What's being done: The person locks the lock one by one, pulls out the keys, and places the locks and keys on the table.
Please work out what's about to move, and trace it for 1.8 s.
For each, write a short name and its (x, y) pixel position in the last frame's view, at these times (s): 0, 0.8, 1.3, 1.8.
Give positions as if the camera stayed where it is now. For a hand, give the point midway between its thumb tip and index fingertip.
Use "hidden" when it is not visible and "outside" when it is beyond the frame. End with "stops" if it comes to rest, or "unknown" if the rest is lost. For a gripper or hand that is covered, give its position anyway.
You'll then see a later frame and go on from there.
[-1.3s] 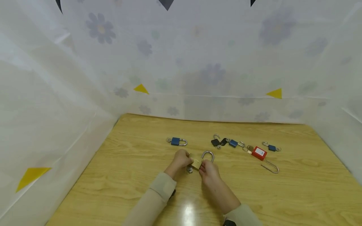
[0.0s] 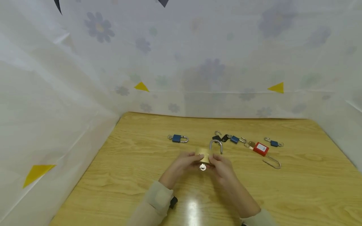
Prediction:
large brass padlock: (205, 155) (210, 170) (210, 172) (212, 173)
silver key of the brass padlock: (203, 167) (211, 186) (210, 187) (211, 189)
left hand: (205, 157) (214, 170) (213, 170) (216, 172)
right hand: (211, 156) (218, 170) (219, 171) (225, 155)

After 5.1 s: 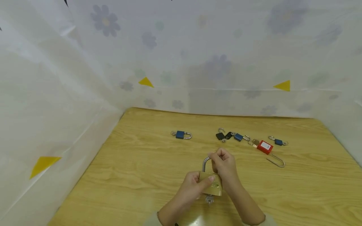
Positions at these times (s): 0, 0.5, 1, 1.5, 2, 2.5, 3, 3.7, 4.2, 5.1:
large brass padlock: (210, 181) (208, 177) (208, 169) (208, 167) (210, 167) (210, 168) (210, 167) (206, 162) (192, 154) (189, 158)
silver key of the brass padlock: (209, 199) (209, 196) (208, 186) (207, 185) (209, 184) (210, 185) (210, 186) (208, 183) (200, 180) (191, 182)
left hand: (216, 179) (214, 175) (212, 166) (212, 163) (214, 164) (215, 166) (215, 165) (210, 160) (196, 150) (194, 156)
right hand: (214, 158) (220, 151) (212, 188) (207, 183) (209, 183) (209, 185) (210, 187) (208, 187) (199, 183) (193, 184)

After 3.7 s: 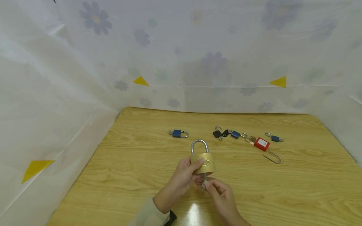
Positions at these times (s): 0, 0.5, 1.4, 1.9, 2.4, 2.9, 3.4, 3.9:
large brass padlock: (203, 161) (189, 153) (186, 158) (188, 159) (187, 160) (185, 161) (187, 158) (186, 158)
silver key of the brass padlock: (205, 183) (197, 179) (188, 181) stops
left hand: (206, 159) (192, 149) (190, 155) (191, 156) (190, 157) (189, 159) (190, 157) (186, 157)
right hand: (205, 186) (196, 182) (190, 183) (191, 183) (189, 181) (196, 160) (194, 161) (193, 161)

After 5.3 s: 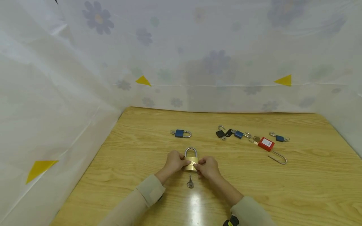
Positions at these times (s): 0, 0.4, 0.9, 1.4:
left hand: (190, 164) (189, 165) (190, 166) (184, 149)

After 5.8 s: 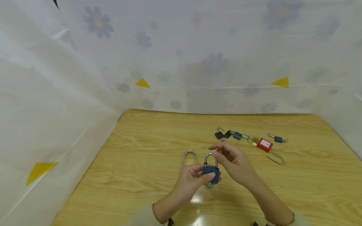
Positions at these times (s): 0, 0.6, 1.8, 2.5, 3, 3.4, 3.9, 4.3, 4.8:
blue padlock: hidden (211, 173) (214, 176) (212, 176) (212, 173) (204, 163) (208, 163) (209, 162) (210, 160)
silver key of the blue padlock: hidden (210, 185) (213, 189) (211, 189) (210, 186) (204, 176) (207, 174) stops

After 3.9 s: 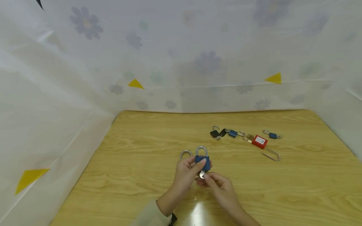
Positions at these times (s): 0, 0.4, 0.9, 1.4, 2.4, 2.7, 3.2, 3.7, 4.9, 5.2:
blue padlock: (203, 163) (204, 162) (205, 160) (206, 160) (205, 156) (194, 150) (183, 156) (186, 159) (207, 166) (210, 164)
silver key of the blue padlock: (203, 175) (203, 175) (204, 173) (206, 174) (208, 171) (210, 168) (216, 182) (213, 186) stops
left hand: (208, 160) (210, 160) (210, 157) (212, 156) (210, 152) (198, 146) (186, 152) (190, 156) (210, 163) (211, 163)
right hand: (204, 177) (203, 176) (205, 174) (208, 175) (210, 175) (213, 172) (219, 187) (217, 192) (213, 164) (216, 163)

